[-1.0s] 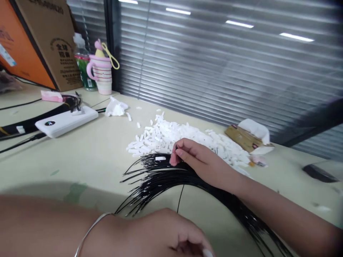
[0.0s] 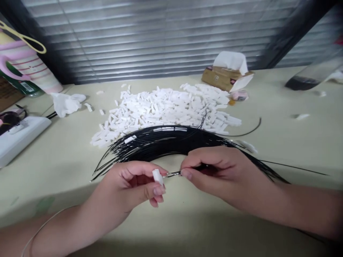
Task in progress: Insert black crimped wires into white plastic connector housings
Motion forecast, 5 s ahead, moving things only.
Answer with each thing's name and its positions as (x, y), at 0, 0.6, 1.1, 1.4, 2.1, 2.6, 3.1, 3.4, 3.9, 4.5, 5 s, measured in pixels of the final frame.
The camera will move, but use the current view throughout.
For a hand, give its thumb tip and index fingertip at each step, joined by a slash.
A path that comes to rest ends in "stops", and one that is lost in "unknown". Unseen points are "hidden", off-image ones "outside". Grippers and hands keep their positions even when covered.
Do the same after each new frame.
white plastic connector housing: (159, 179) (163, 185) (164, 186) (163, 186) (163, 186) (163, 188) (163, 190) (165, 195) (165, 196) (157, 169) (158, 175)
pair of black crimped wires: (225, 176) (220, 178) (219, 179) (219, 180) (218, 181) (215, 182) (218, 180) (218, 184) (218, 185) (217, 166) (212, 176)
left hand: (168, 187)/(170, 179) (170, 188)/(172, 193) (171, 187)/(171, 190) (170, 190)/(171, 190) (166, 189)/(172, 191) (165, 188)/(171, 198) (173, 190)/(176, 196) (174, 199)/(172, 199) (172, 199)/(171, 199) (161, 168)/(163, 169) (165, 171)/(169, 181)
right hand: (182, 171)/(185, 185) (181, 173)/(194, 189) (182, 176)/(197, 192) (183, 178)/(196, 193) (186, 183)/(195, 198) (179, 181)/(186, 196) (175, 180)/(180, 197) (174, 186)/(182, 206) (172, 186)/(175, 206) (200, 151)/(185, 153) (184, 169)/(173, 163)

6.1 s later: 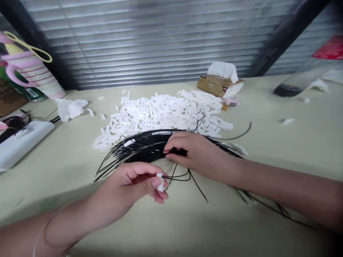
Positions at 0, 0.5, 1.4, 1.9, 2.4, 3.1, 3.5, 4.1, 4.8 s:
white plastic connector housing: (160, 182) (154, 170) (155, 171) (155, 175) (152, 169) (155, 172) (156, 173) (152, 168) (155, 174)
pair of black crimped wires: (189, 173) (183, 162) (176, 159) (174, 165) (174, 158) (172, 162) (171, 162) (168, 158) (170, 164)
pair of black crimped wires: (206, 157) (204, 163) (199, 176) (198, 184) (194, 176) (198, 179) (199, 179) (197, 180) (195, 180)
left hand: (166, 179)/(169, 186) (159, 168)/(159, 170) (159, 168)/(162, 174) (161, 172)/(163, 177) (159, 167)/(158, 169) (160, 169)/(159, 172) (160, 170)/(160, 174) (159, 165)/(156, 167) (162, 173)/(161, 175)

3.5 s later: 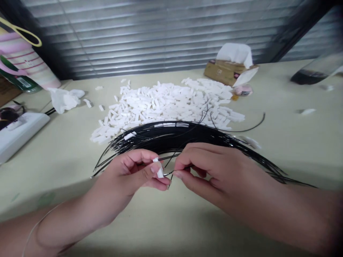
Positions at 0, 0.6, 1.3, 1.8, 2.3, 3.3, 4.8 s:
white plastic connector housing: (159, 168) (155, 163) (158, 170) (160, 172) (159, 172) (186, 247) (163, 181)
pair of black crimped wires: (177, 156) (173, 152) (175, 159) (174, 160) (175, 160) (211, 202) (204, 175)
pair of black crimped wires: (209, 176) (207, 177) (204, 177) (202, 180) (199, 181) (226, 210) (185, 185)
left hand: (164, 165)/(163, 169) (163, 160)/(160, 162) (166, 169)/(165, 171) (165, 168)/(163, 172) (164, 169)/(162, 170) (185, 247)/(216, 248) (168, 179)/(167, 181)
right hand: (180, 168)/(181, 180) (186, 171)/(180, 183) (182, 173)/(184, 191) (180, 177)/(183, 195) (184, 178)/(184, 197) (179, 168)/(169, 170) (179, 170)/(182, 185)

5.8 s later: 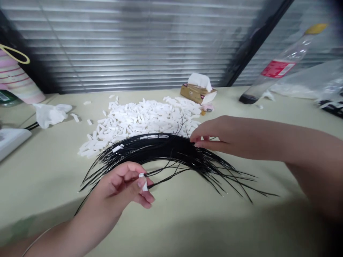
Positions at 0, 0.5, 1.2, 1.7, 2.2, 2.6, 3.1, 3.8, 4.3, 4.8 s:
white plastic connector housing: (144, 182) (145, 195) (148, 217) (150, 212) (151, 211) (142, 196) stops
pair of black crimped wires: (180, 164) (191, 171) (209, 181) (233, 230) (233, 243) (206, 207) (187, 208) (187, 210) (185, 212) (183, 214)
pair of black crimped wires: (182, 171) (193, 176) (209, 185) (233, 234) (233, 249) (206, 210) hidden hidden hidden hidden
black crimped wire: hidden hidden hidden hidden hidden (189, 173) (185, 177) (176, 180) (172, 185) (173, 186)

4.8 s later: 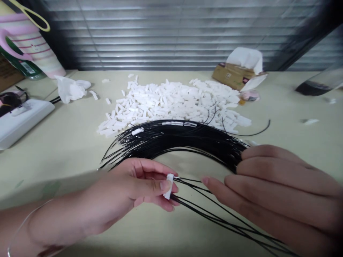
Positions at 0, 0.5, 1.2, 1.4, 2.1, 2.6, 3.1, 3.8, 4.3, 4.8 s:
white plastic connector housing: (168, 186) (169, 187) (170, 191) (169, 194) (173, 191) (174, 191) (171, 188) (171, 188) (172, 190) (170, 187)
pair of black crimped wires: (233, 224) (232, 225) (231, 233) (229, 235) (273, 248) (265, 242) (241, 226) (243, 226) (240, 230) (212, 223)
black crimped wire: (206, 183) (204, 183) (204, 198) (202, 201) (232, 176) (232, 180) hidden hidden hidden hidden
black crimped wire: hidden hidden hidden hidden (234, 154) (263, 163) (225, 183) (225, 186) (222, 196) (224, 195)
left hand: (178, 185)/(180, 178) (177, 186)/(179, 179) (183, 193)/(181, 188) (183, 196)/(180, 188) (184, 192)/(180, 183) (185, 193)/(181, 184) (183, 189)/(180, 180) (184, 188)/(177, 179) (182, 192)/(177, 183) (178, 186)/(175, 183)
right hand: (233, 200)/(233, 212) (236, 197)/(211, 203) (196, 188)/(200, 197) (192, 188)/(192, 195) (233, 157)/(237, 172) (230, 168)/(225, 181) (212, 183)/(211, 196) (205, 178)/(210, 194) (208, 189)/(215, 208) unknown

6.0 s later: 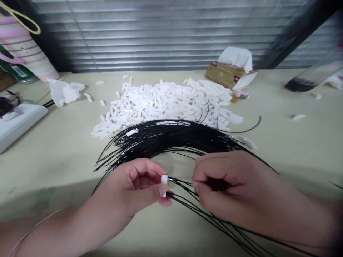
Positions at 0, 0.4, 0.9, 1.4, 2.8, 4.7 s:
pair of black crimped wires: (225, 227) (225, 227) (234, 225) (232, 230) (257, 236) (204, 221)
black crimped wire: (220, 190) (220, 187) (209, 182) (202, 190) (223, 181) hidden
left hand: (176, 185)/(167, 182) (176, 189)/(165, 184) (173, 187)/(165, 182) (172, 193)/(167, 188) (178, 193)/(168, 186) (174, 194)/(168, 183)
right hand: (203, 185)/(213, 205) (198, 184)/(208, 202) (191, 177)/(194, 190) (182, 181)/(184, 194) (223, 163)/(226, 176) unknown

